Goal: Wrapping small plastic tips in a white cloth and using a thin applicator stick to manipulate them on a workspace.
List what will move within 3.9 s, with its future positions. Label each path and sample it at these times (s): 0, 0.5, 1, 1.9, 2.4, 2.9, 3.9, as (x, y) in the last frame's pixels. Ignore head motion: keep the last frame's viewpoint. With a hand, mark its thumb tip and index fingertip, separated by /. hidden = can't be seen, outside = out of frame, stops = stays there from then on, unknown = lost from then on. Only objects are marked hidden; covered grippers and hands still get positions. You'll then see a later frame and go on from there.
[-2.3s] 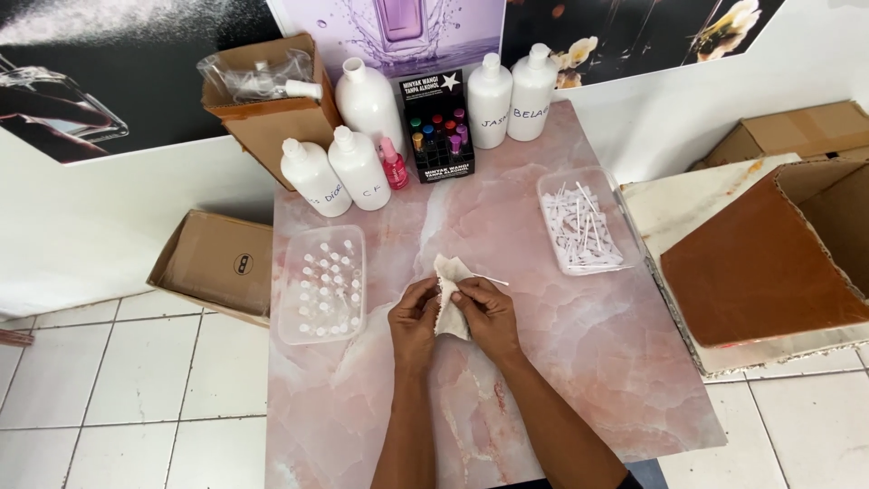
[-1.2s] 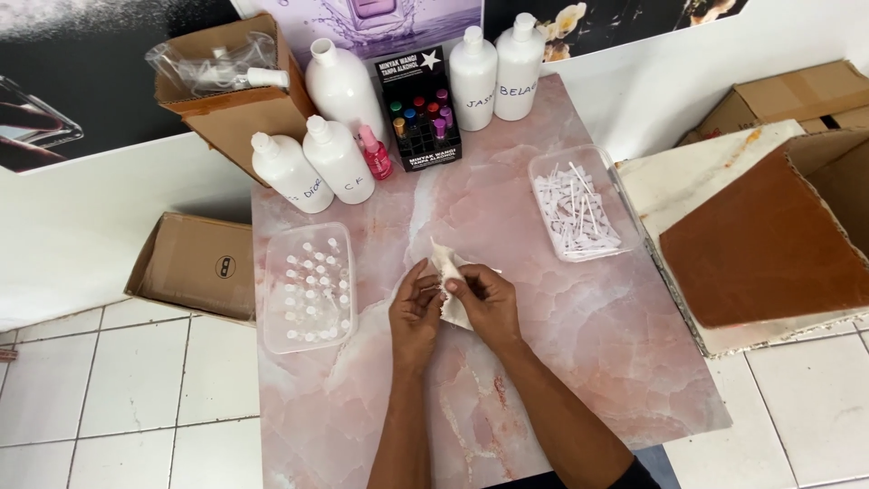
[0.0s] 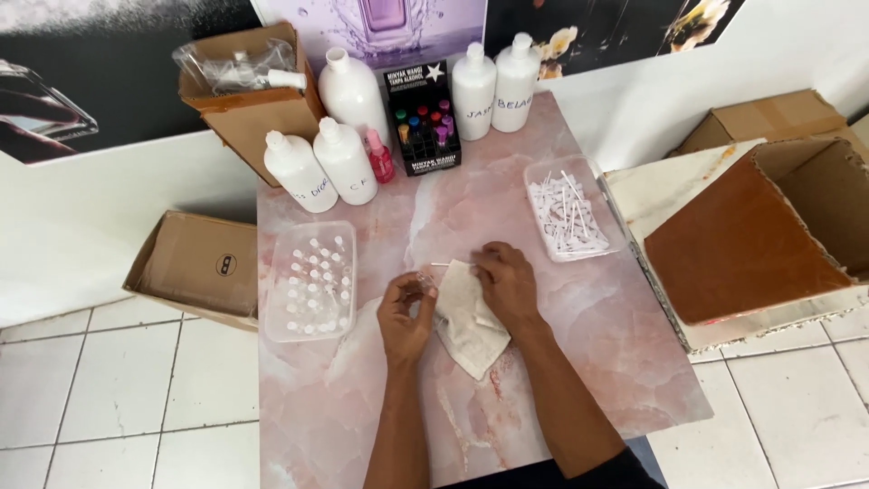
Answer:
white cloth: (468, 321) (483, 331) stops
small clear vial: (422, 283) (451, 294) (457, 306) hidden hidden hidden hidden
clear tub of white applicator sticks: (570, 209) (570, 209) (570, 209) (570, 209) (570, 209) (576, 212) (589, 258)
left hand: (434, 289)/(421, 276) (460, 303)/(455, 286) (468, 311)/(466, 295) (459, 289)/(451, 272) (557, 220)/(557, 217) (547, 265)/(551, 254) (570, 245)/(577, 232)
right hand: (476, 266)/(473, 259) (494, 279)/(502, 282) (480, 313)/(478, 303) (493, 303)/(485, 297) (561, 229)/(560, 229) (575, 261)/(573, 265) (593, 253)/(581, 245)

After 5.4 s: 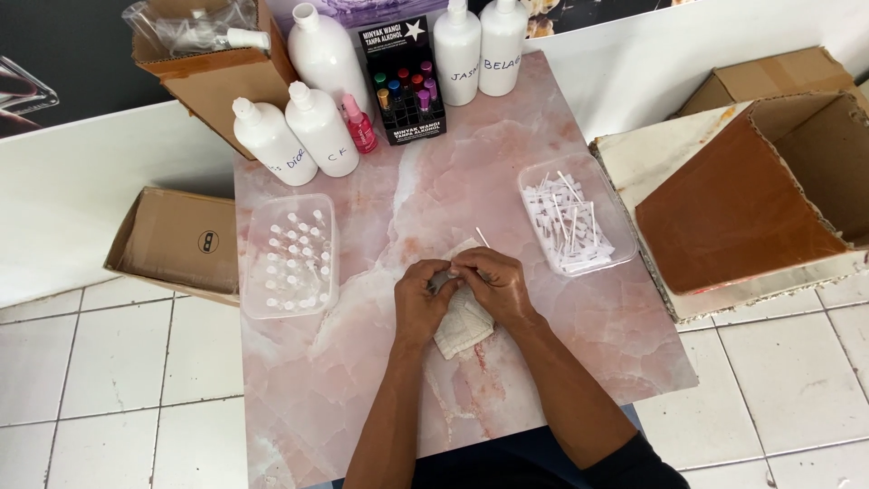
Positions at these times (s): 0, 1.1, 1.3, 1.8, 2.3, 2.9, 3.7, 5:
small clear vial: (444, 276) (445, 256) (443, 256) (440, 262) (440, 260) (444, 257) (441, 278) (436, 283)
left hand: (461, 281)/(452, 268) (452, 269)/(446, 251) (441, 266)/(439, 247) (442, 264)/(442, 256) (437, 261)/(439, 251) (441, 262)/(425, 239) (461, 284)/(455, 268) (456, 280)/(455, 271)
right hand: (454, 265)/(450, 264) (460, 251)/(457, 242) (459, 255)/(456, 241) (454, 259)/(450, 251) (454, 258)/(447, 254) (456, 257)/(453, 237) (453, 268)/(445, 257) (449, 273)/(445, 276)

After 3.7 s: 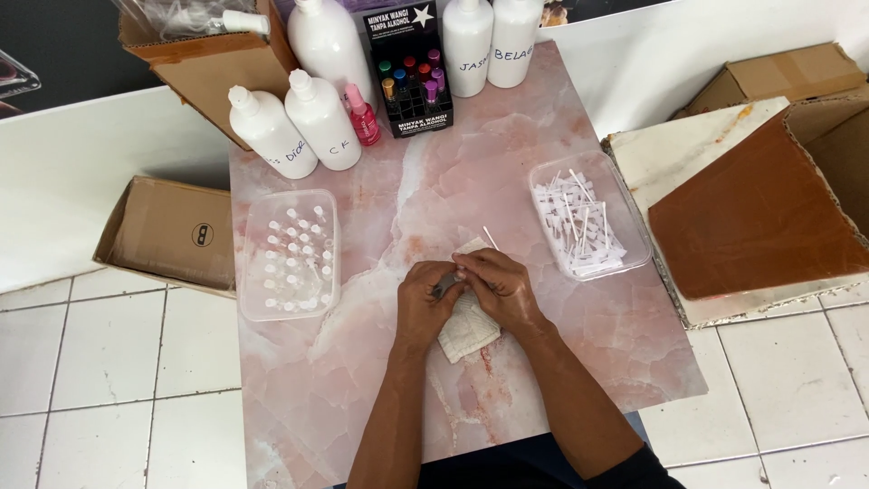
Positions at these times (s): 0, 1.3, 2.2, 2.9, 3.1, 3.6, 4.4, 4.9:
left hand: (467, 283)/(460, 267) (461, 280)/(460, 270) (459, 281)/(461, 268) (462, 287)/(455, 255) (446, 291)/(447, 249) (263, 307)/(270, 284) (279, 285)/(284, 274) (275, 295)/(279, 282)
right hand: (460, 269)/(452, 257) (456, 274)/(452, 278) (455, 273)/(452, 276) (452, 278)/(454, 273) (450, 273)/(455, 269) (371, 253)/(373, 244) (301, 262)/(291, 258) (307, 263)/(289, 250)

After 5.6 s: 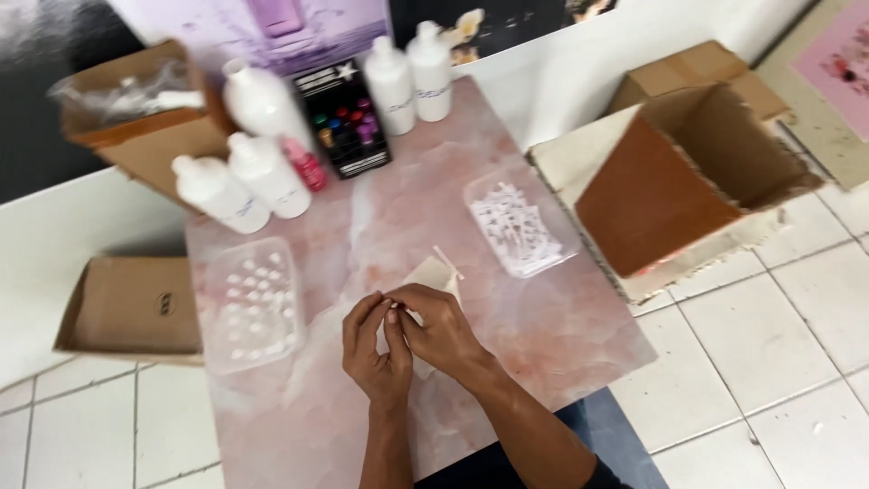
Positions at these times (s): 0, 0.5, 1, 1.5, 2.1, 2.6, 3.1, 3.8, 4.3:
small clear vial: (391, 303) hidden hidden hidden hidden (773, 83) (497, 189) (366, 292) (370, 286)
left hand: (390, 310)/(389, 301) (576, 208)/(581, 202) (687, 136)/(684, 137) (684, 100)/(689, 105) (702, 92)/(712, 93) (771, 66)/(760, 67) (505, 188)/(488, 172) (364, 289)/(356, 279) (365, 300)/(372, 287)
right hand: (393, 307)/(377, 305) (639, 212)/(634, 207) (712, 192)/(704, 188) (655, 181)/(649, 191) (710, 167)/(698, 174) (786, 89)/(797, 77) (501, 203)/(490, 169) (381, 298)/(370, 287) (375, 277)/(365, 277)

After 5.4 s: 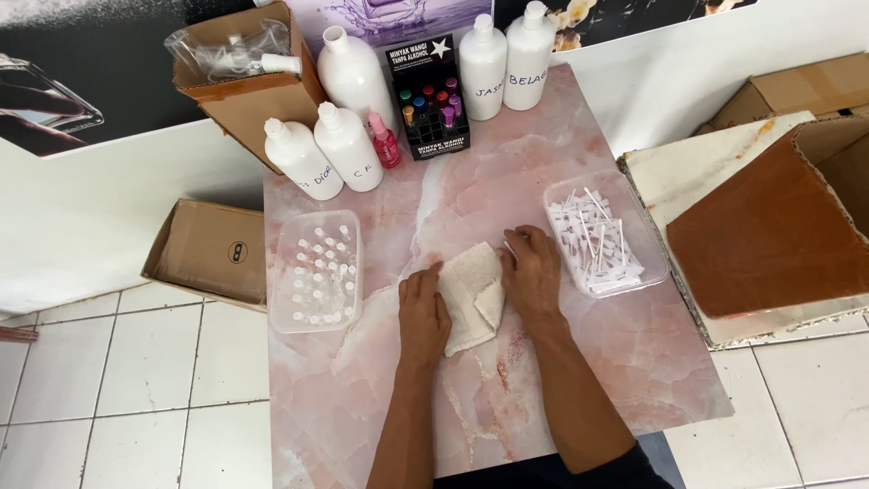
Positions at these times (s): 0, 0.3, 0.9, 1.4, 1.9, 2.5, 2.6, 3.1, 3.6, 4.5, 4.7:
white cloth: (470, 296) (468, 300) (466, 296) (463, 300) (458, 293) (452, 289) (452, 291) (460, 285) (452, 289) (456, 290) (446, 290)
thin white applicator stick: (512, 251) (523, 250) (543, 249) stops
left hand: (432, 294)/(442, 266) (458, 292)/(444, 271) (452, 286)/(451, 271) (450, 281)/(444, 271) (449, 284)/(440, 264) (445, 281)/(440, 265) (442, 280)/(437, 263) (445, 278)/(442, 260) (446, 288)/(444, 271) (440, 289)/(439, 261) (434, 286)/(427, 263)
right hand: (503, 249)/(506, 236) (485, 264)/(495, 256) (470, 264)/(468, 249) (462, 278)/(449, 261) (459, 267)/(456, 265) (458, 268)/(449, 259) (455, 269)/(440, 260) (464, 258)/(452, 257) (450, 275)/(446, 265) (450, 267)/(446, 265) (443, 280)/(437, 267)

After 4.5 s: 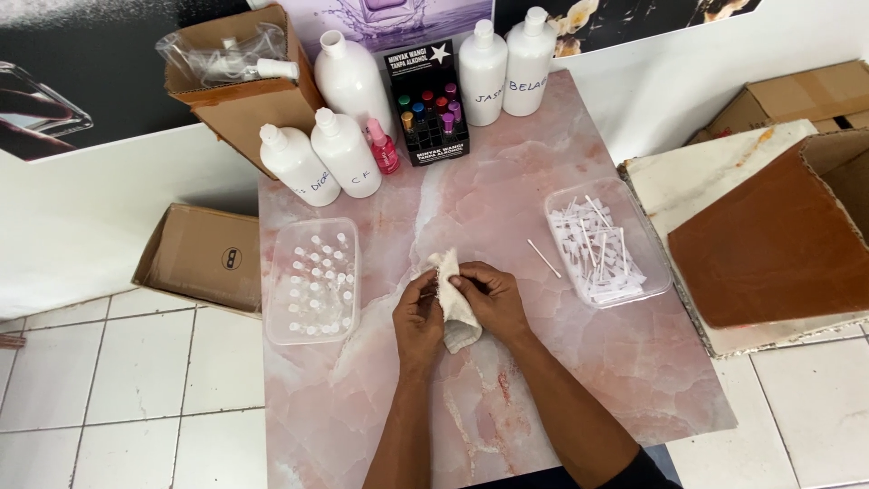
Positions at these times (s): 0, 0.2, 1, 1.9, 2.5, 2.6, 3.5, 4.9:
left hand: (439, 299)/(438, 270) (432, 296)/(426, 272) (421, 283)/(427, 284) (440, 286)/(437, 277) (448, 292)/(434, 281) (449, 294)/(436, 277) (445, 290)/(430, 272) (436, 286)/(432, 273)
right hand: (449, 277)/(445, 274) (442, 290)/(435, 277) (438, 303)/(435, 285) (447, 290)/(439, 276) (453, 283)/(444, 273) stops

